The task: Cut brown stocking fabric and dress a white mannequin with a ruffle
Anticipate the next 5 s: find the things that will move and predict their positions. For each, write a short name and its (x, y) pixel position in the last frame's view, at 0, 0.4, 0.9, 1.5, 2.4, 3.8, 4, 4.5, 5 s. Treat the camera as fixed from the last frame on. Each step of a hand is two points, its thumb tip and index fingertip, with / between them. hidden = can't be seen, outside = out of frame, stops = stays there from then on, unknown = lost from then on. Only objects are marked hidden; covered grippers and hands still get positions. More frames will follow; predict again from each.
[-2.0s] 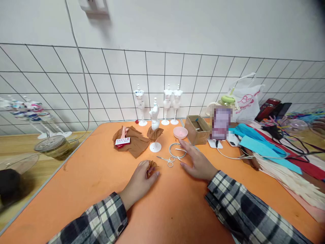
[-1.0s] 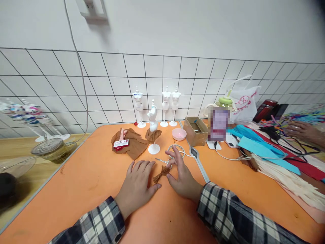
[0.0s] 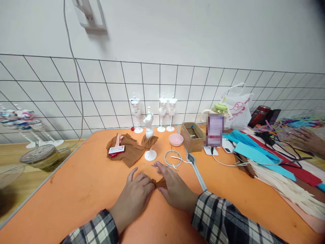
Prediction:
small brown fabric ruffle: (160, 184) (159, 180) (159, 183) (157, 183) (157, 186) (158, 170) (158, 170) (160, 169) (163, 172)
left hand: (152, 187)/(154, 192) (152, 188)/(157, 185) (151, 186)/(157, 181) (154, 186)/(157, 188) (154, 186)/(153, 188) (152, 177)/(153, 178) (153, 176)/(154, 179) (155, 176)/(156, 178) (156, 178)/(158, 178)
right hand: (164, 188)/(156, 163) (164, 187)/(158, 163) (163, 189)/(157, 164) (163, 187)/(153, 166) (165, 184)/(154, 164) (157, 181)/(159, 182) (157, 178)/(159, 180) (158, 176)/(162, 180) (157, 178)/(159, 178)

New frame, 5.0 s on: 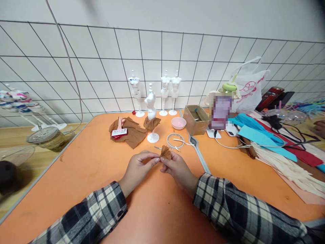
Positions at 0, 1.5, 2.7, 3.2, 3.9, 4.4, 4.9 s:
small brown fabric ruffle: (166, 153) hidden (165, 180) (168, 172) (165, 171) (165, 171) (160, 168)
left hand: (159, 158)/(160, 158) (158, 169)/(155, 173) (162, 177)/(160, 179) (159, 171)/(161, 172) (156, 168)/(162, 169) (159, 167)/(160, 168) (159, 167)/(160, 170)
right hand: (160, 158)/(161, 158) (163, 168)/(165, 171) (163, 167)/(165, 167) (162, 164)/(164, 160) (161, 165)/(162, 171) (163, 167)/(159, 167) (162, 171)/(161, 167)

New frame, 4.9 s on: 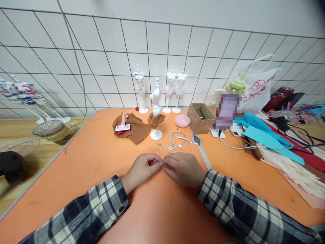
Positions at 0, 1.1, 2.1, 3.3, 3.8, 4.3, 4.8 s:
small brown fabric ruffle: (164, 165) (170, 152) (162, 157) (163, 171) (164, 167) (164, 167) (165, 163)
left hand: (162, 163)/(163, 167) (161, 160)/(163, 157) (163, 157)/(159, 160) (164, 165)/(164, 167) (163, 163)/(163, 164) (163, 160)/(164, 164) (167, 165)/(167, 166)
right hand: (165, 168)/(164, 164) (167, 157)/(168, 155) (165, 160)/(165, 155) (171, 164)/(162, 165) (175, 162)/(164, 157) (164, 162)/(166, 161) (165, 159)/(168, 159)

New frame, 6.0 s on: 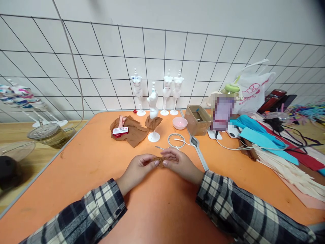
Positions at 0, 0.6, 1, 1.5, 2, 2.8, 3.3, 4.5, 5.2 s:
small brown fabric ruffle: (160, 161) (160, 163) (159, 164) (158, 165) (160, 160) (153, 128) (155, 129) (155, 130) (151, 129)
white mini mannequin with brown skirt: (153, 113) (153, 113) (153, 113) (153, 113) (153, 113) (155, 117) (158, 118) (162, 119) (161, 120)
left hand: (160, 162)/(161, 164) (160, 163)/(159, 165) (161, 166)/(161, 165) (153, 164)/(160, 164) (151, 143)/(146, 137) (155, 139)/(156, 140) (157, 140)/(158, 143) (161, 142)/(162, 144) (158, 142)/(160, 145)
right hand: (162, 163)/(162, 155) (162, 166)/(162, 165) (163, 162)/(162, 162) (163, 166)/(163, 166) (165, 158)/(165, 159) (162, 127)/(161, 127) (163, 128)/(162, 127) (163, 128)/(165, 120) (164, 143)/(154, 135)

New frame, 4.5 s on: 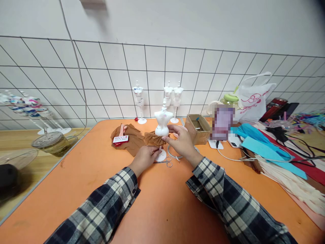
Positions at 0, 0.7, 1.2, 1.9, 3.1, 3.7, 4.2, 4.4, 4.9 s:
small brown fabric ruffle: (154, 140) (150, 139) (154, 133) stops
white mini mannequin with brown skirt: (162, 129) (161, 129) (158, 122) stops
large brown stocking fabric: (133, 140) (133, 140) (133, 140) (134, 138) (133, 148) (126, 149) (111, 192) (109, 210) (126, 196)
small silver scissors: (166, 162) (160, 163) (157, 163) (167, 166) stops
pink and red fabric bundle with white label: (121, 138) (121, 138) (121, 138) (121, 139) (108, 146) (114, 150) (125, 143) (124, 140) (117, 142)
left hand: (161, 151)/(162, 153) (158, 151)/(160, 154) (159, 146)/(157, 145) (123, 143)/(124, 137) (114, 144)/(112, 141) (117, 148)/(118, 141) (127, 149)/(128, 145) (127, 144)/(131, 139) (116, 179)/(122, 169)
right hand: (163, 138)/(164, 130) (164, 153)/(153, 145) (161, 174)/(158, 165) (129, 158)/(130, 146) (150, 144)/(144, 137) (150, 145)/(142, 138) (149, 213)/(129, 222) (144, 226)/(134, 230) (159, 179)/(149, 170)

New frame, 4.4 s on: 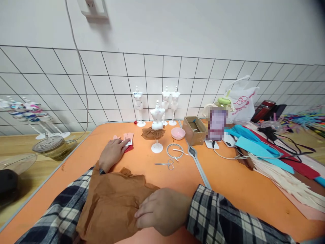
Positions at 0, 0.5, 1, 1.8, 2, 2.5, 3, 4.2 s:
large brown stocking fabric: (115, 205) (129, 194) (136, 163) (117, 190) (127, 189) (127, 181) (113, 166) (131, 164)
left hand: (128, 146)/(131, 141) (118, 180)/(123, 170) (129, 182)/(129, 175) (106, 159)/(103, 159) (111, 155)/(109, 154) (125, 178)/(130, 159) (132, 182)/(132, 158) (133, 179)/(133, 157)
right hand: (146, 222)/(137, 227) (160, 178)/(150, 170) (160, 175)/(151, 160) (147, 207)/(141, 206) (145, 212)/(141, 196) (148, 198)/(146, 179) (179, 167)/(166, 166) (165, 175)/(168, 179)

